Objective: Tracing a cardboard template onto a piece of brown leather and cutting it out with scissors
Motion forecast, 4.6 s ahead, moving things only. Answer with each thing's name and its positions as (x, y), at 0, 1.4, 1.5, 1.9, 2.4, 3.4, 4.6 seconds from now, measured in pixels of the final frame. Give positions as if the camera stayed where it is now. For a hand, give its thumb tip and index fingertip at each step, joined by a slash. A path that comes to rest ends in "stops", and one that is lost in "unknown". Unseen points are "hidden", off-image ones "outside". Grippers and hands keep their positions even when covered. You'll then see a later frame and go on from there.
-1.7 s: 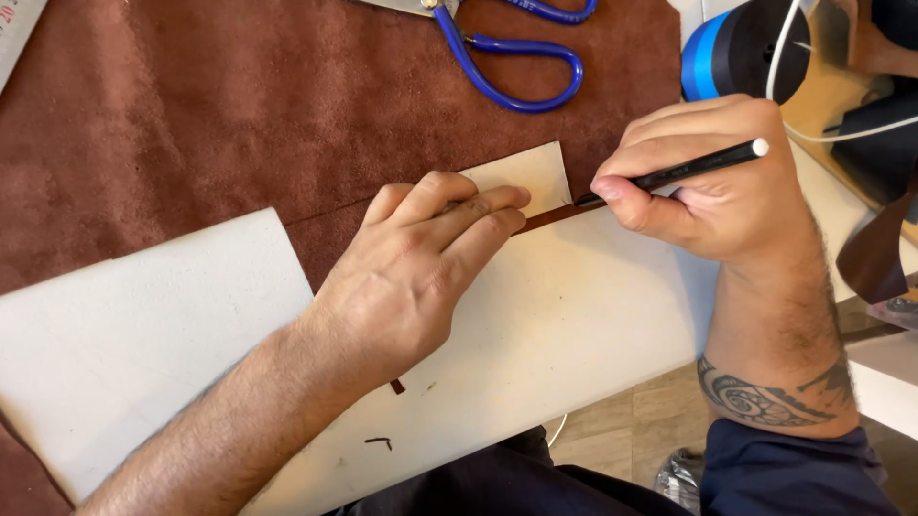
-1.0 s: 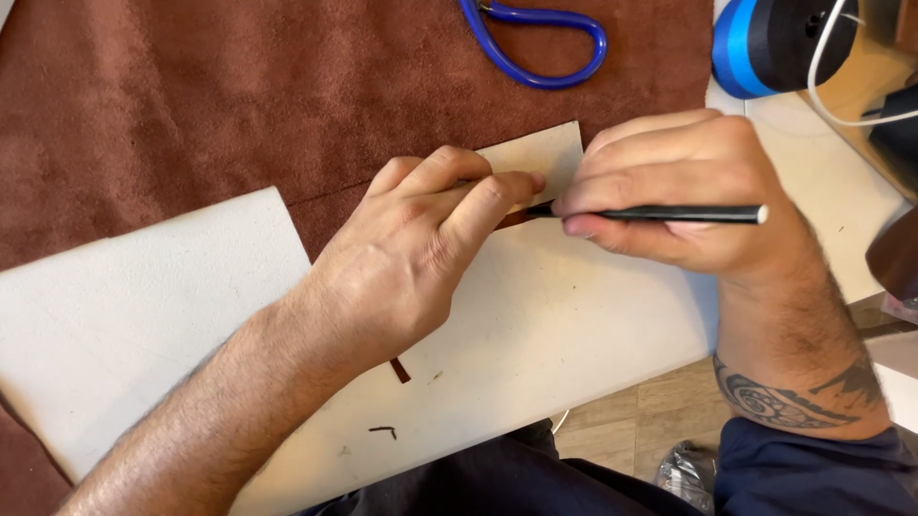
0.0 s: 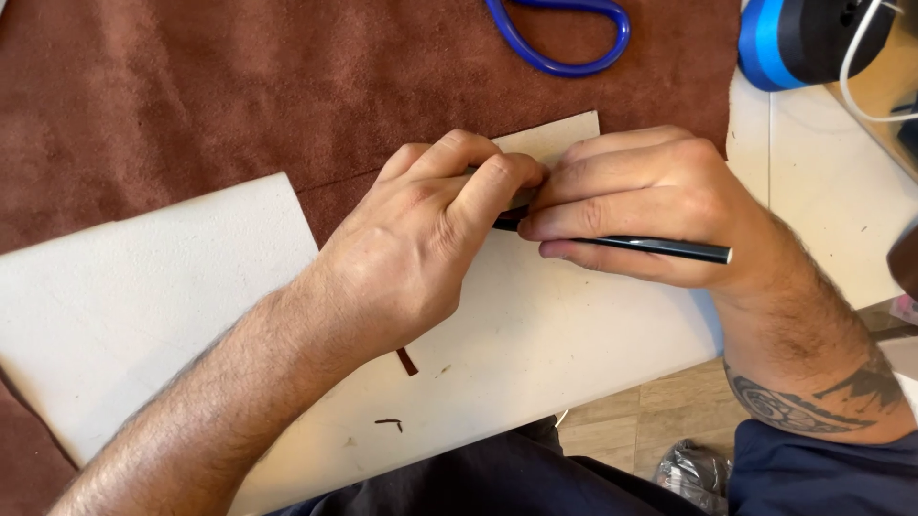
black pen with white end: (614, 239) (592, 51) (593, 69) (578, 80) (599, 87) (568, 134) (564, 133)
left hand: (475, 213)/(529, 188) (571, 322)/(569, 225) stops
right hand: (543, 249)/(528, 236) (509, 86)/(510, 108) (500, 86)/(504, 112) (489, 100)/(498, 123) (490, 102)/(505, 125) (467, 142)/(488, 137) (463, 142)/(485, 138)

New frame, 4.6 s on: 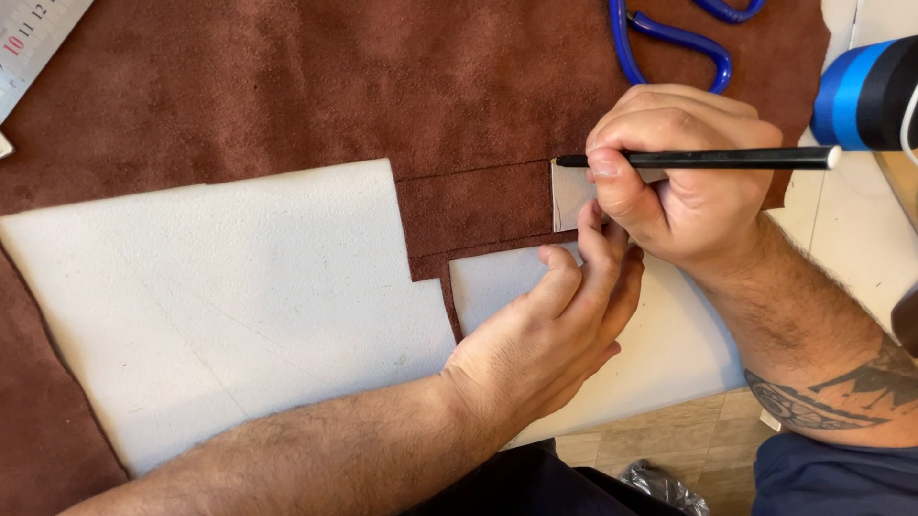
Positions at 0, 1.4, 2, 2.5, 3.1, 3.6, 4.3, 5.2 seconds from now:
black pen with white end: (697, 159) (627, 167) (633, 177) (642, 210) outside (845, 205) (847, 206) (852, 165)
left hand: (621, 340)/(643, 240) (613, 355)/(631, 245) (613, 356)/(627, 249) (615, 355)/(627, 251) (611, 353)/(638, 247) (639, 348)/(639, 251) (651, 349)/(640, 251) (639, 347)/(640, 249)
right hand: (597, 153)/(600, 151) (558, 198)/(566, 196) (558, 219)/(568, 207) (561, 229)/(576, 218) (873, 117)/(824, 134) (756, 199)/(756, 205) (752, 198)/(755, 206) (780, 146)/(759, 145)

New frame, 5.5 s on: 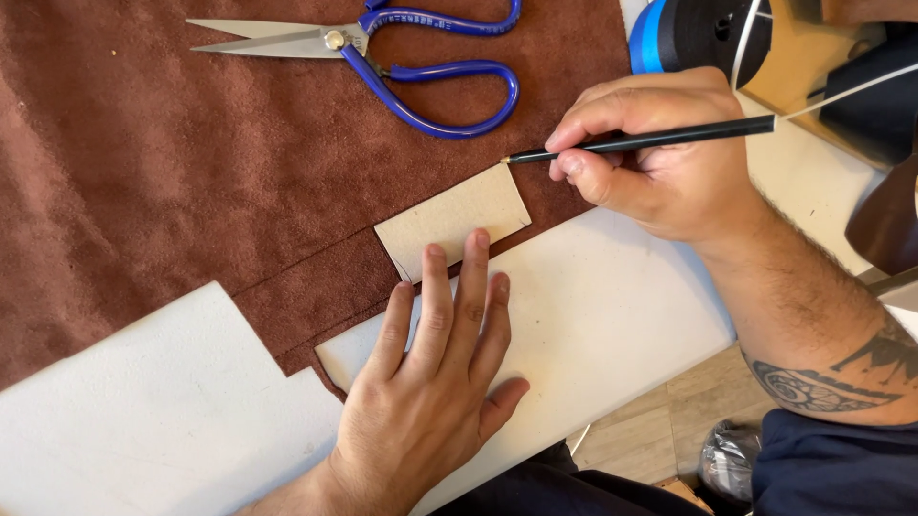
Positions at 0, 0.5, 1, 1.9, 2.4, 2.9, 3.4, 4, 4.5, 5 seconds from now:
black pen with white end: (641, 140) (646, 142) (669, 155) (633, 171) (673, 213) (603, 319) (603, 316) (594, 308) (577, 265) (570, 252)
right hand: (554, 153)/(554, 150) (561, 148)/(561, 150) (578, 178)/(575, 177) (554, 198)/(561, 202) (597, 202)/(591, 185) (578, 289)/(569, 272) (577, 284)/(567, 272) (568, 274)/(561, 259) (546, 233)/(536, 220) (541, 221)/(532, 207)

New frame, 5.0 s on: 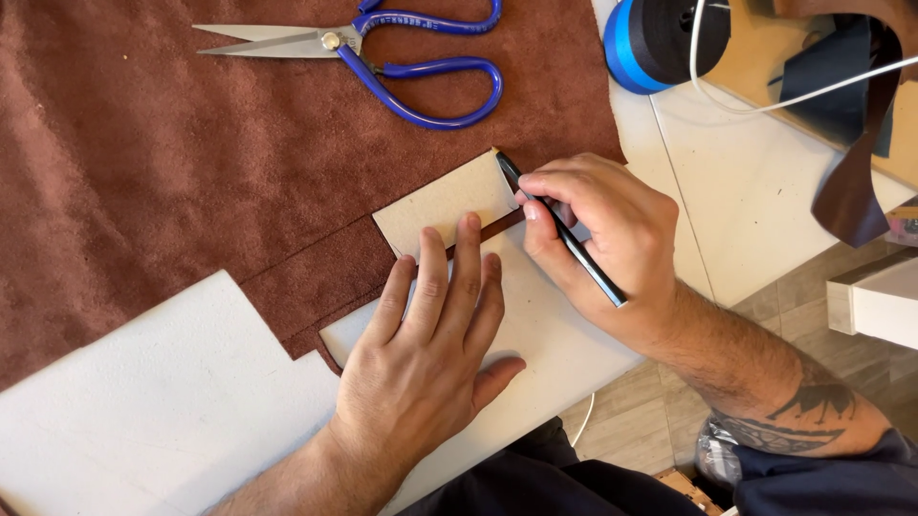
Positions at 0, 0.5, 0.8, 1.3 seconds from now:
black pen with white end: (559, 226) (683, 175) (646, 135) (727, 184)
small rectangular cardboard template: (446, 208) (446, 208) (459, 212) (103, 382)
left hand: (525, 359)/(488, 260) (477, 283)/(457, 214) (426, 244)/(447, 196) (59, 448)/(70, 389)
right hand: (531, 199)/(523, 187) (654, 188)/(637, 162) (648, 165)/(632, 134) (723, 197)/(745, 166)

